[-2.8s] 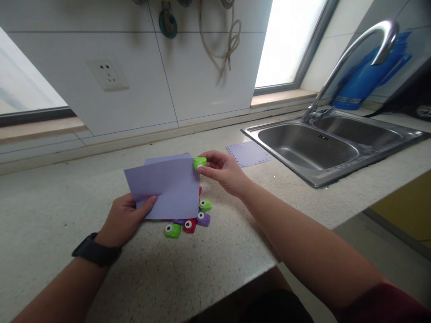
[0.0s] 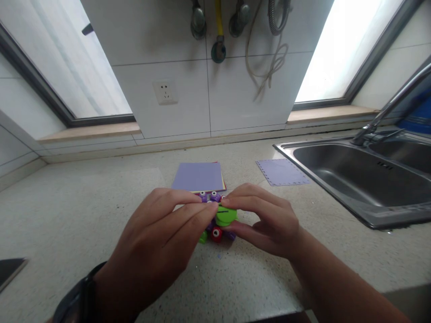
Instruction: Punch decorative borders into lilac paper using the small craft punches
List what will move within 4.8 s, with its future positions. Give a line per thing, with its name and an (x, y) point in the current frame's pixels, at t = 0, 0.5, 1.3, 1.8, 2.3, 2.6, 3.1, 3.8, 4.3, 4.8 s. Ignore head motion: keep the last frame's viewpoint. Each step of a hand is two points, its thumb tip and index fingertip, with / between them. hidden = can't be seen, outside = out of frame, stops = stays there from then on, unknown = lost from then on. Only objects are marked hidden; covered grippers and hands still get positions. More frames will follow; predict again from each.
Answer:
lilac paper sheet: hidden hidden hidden hidden (209, 206) (213, 210) (213, 212) (208, 215) stops
green craft punch: (226, 215) (224, 218) (223, 219) (223, 220) (229, 209) (229, 214) (228, 215) (224, 214) (222, 205) (221, 207)
left hand: (205, 225)/(221, 214) (203, 223)/(217, 208) (205, 224)/(217, 216) (212, 229)/(221, 210) (203, 226)/(209, 209) (198, 228)/(206, 214) (193, 228)/(209, 216) (196, 223)/(207, 214) (194, 215)/(208, 209) (194, 213)/(206, 210)
right hand: (228, 226)/(221, 206) (226, 228)/(219, 208) (225, 232)/(219, 211) (223, 231)/(219, 210) (228, 225)/(229, 201) (227, 233)/(226, 207) (226, 232)/(219, 207) (223, 235)/(215, 206) (219, 229)/(213, 198) (216, 230)/(213, 200)

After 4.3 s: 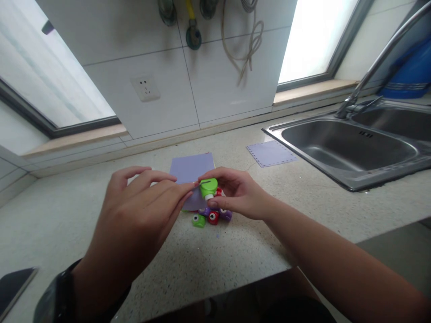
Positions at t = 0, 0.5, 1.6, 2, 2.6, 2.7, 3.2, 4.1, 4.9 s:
lilac paper sheet: (193, 200) (193, 198) (194, 199) (195, 200) (195, 199) (197, 200) (200, 200) stops
green craft punch: (209, 188) (209, 189) (210, 193) (211, 192) (211, 194) (212, 195) (214, 199) stops
left hand: (183, 199)/(196, 192) (183, 197)/(194, 194) (184, 197)/(197, 197) (183, 198)/(198, 196) (184, 199)/(197, 197) (185, 199)/(198, 198) (189, 204)/(201, 201) stops
right hand: (208, 208)/(200, 182) (206, 209)/(200, 184) (208, 213)/(200, 189) (209, 214)/(201, 189) (208, 215)/(201, 190) (208, 216)/(202, 191) (209, 218)/(207, 194) (211, 220)/(207, 193) (211, 222)/(207, 193)

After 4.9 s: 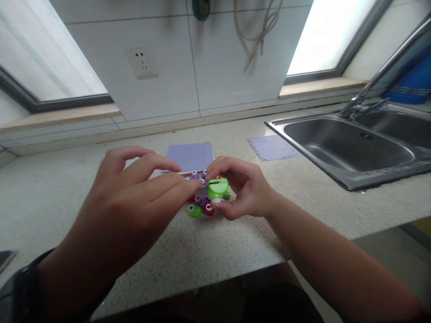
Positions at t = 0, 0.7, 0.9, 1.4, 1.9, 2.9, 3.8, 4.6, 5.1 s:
lilac paper sheet: (203, 188) (203, 191) (204, 191) (204, 191) (204, 191) (203, 190) (183, 231) (177, 252) (176, 253)
green craft punch: (218, 188) (218, 193) (218, 193) (218, 191) (219, 192) (219, 189) (228, 154) (217, 173) (213, 181)
left hand: (186, 193)/(202, 190) (185, 192)/(203, 191) (185, 192)/(203, 190) (187, 196)/(202, 192) (186, 195)/(201, 192) (186, 194)/(201, 191) (167, 161)/(170, 163) (186, 182)/(185, 186) (189, 187)/(187, 192)
right hand: (211, 213)/(209, 182) (212, 216)/(211, 186) (212, 216)/(211, 186) (212, 215)/(211, 185) (212, 214)/(211, 186) (212, 212)/(210, 181) (222, 165)/(225, 148) (219, 178)/(211, 166) (212, 194)/(207, 175)

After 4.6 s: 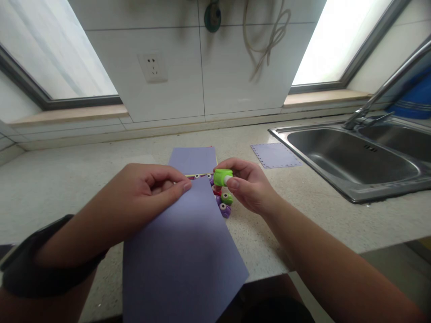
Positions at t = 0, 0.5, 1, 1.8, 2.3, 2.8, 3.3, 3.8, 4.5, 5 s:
lilac paper sheet: (181, 256) (179, 257) (172, 251) (174, 248) (178, 249) (180, 253) (182, 252) (177, 252) (177, 250) (186, 228)
green craft punch: (223, 178) (219, 186) (213, 197) (214, 196) (218, 198) (222, 205) (224, 207) (229, 178) (228, 164) (234, 176)
left hand: (192, 185)/(189, 189) (195, 190)/(192, 195) (196, 198)/(196, 204) (197, 199)/(197, 204) (199, 203)/(200, 207) unknown
right hand: (224, 183)/(217, 171) (218, 198)/(213, 180) (213, 221)/(207, 190) (212, 222)/(207, 191) (213, 219)/(210, 192) (216, 227)/(219, 201) (216, 229)/(224, 206) (228, 189)/(226, 173) (227, 162)/(228, 166) (228, 178)/(233, 182)

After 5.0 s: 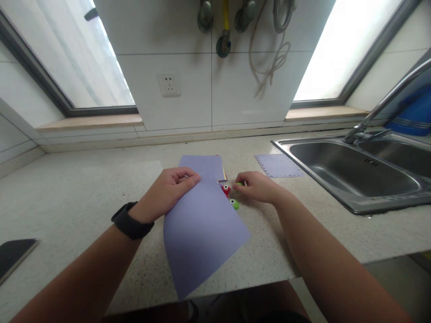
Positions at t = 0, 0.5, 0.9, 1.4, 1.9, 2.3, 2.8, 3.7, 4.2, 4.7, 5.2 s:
lilac paper sheet: (200, 229) (201, 207) (195, 195) (189, 190) (189, 190) (191, 190) (193, 192) (201, 216) (189, 212) (183, 221) (183, 228)
green craft punch: (241, 184) (236, 186) (234, 190) (234, 192) (234, 192) (234, 192) (234, 192) (234, 192) (234, 192) (234, 192) hidden
red craft punch: (226, 189) (226, 189) (226, 189) (226, 189) (226, 189) (225, 189) (230, 175) (228, 166) (215, 138) (209, 157) (215, 167)
left hand: (203, 178)/(200, 187) (188, 174)/(190, 178) (179, 169)/(180, 173) (175, 168)/(175, 171) (174, 168)/(175, 171) (177, 169)/(178, 172) (179, 169)/(180, 173) (195, 181)/(195, 186) (191, 173)/(192, 176) (183, 172)/(185, 177) (186, 175)/(187, 182)
right hand: (234, 186)/(239, 190) (232, 188)/(234, 188) (234, 188)/(234, 190) (234, 181)/(231, 182) (230, 185)/(227, 184) (229, 192)/(224, 188) (230, 177)/(232, 173) (235, 163)/(231, 165) (221, 151)/(222, 138) (212, 166)/(212, 157) (217, 179)/(216, 166)

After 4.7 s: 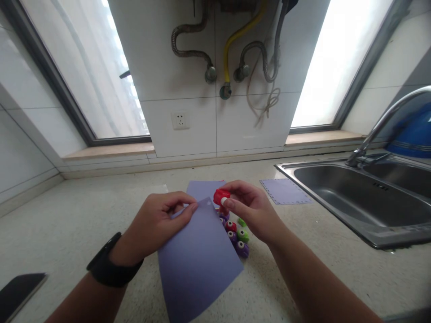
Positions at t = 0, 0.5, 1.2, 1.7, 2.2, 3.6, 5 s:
red craft punch: (222, 197) (227, 206) (219, 217) (218, 217) (218, 219) (222, 222) (226, 225)
left hand: (196, 206)/(197, 209) (199, 209)/(199, 215) (202, 215)/(203, 219) (202, 215)/(203, 218) (202, 216)/(203, 218) (206, 219)/(206, 222) (209, 221)/(209, 224)
right hand: (223, 201)/(222, 191) (227, 213)/(225, 200) (220, 232)/(216, 209) (217, 233)/(215, 210) (218, 234)/(216, 211) (222, 242)/(218, 217) (221, 241)/(224, 220)

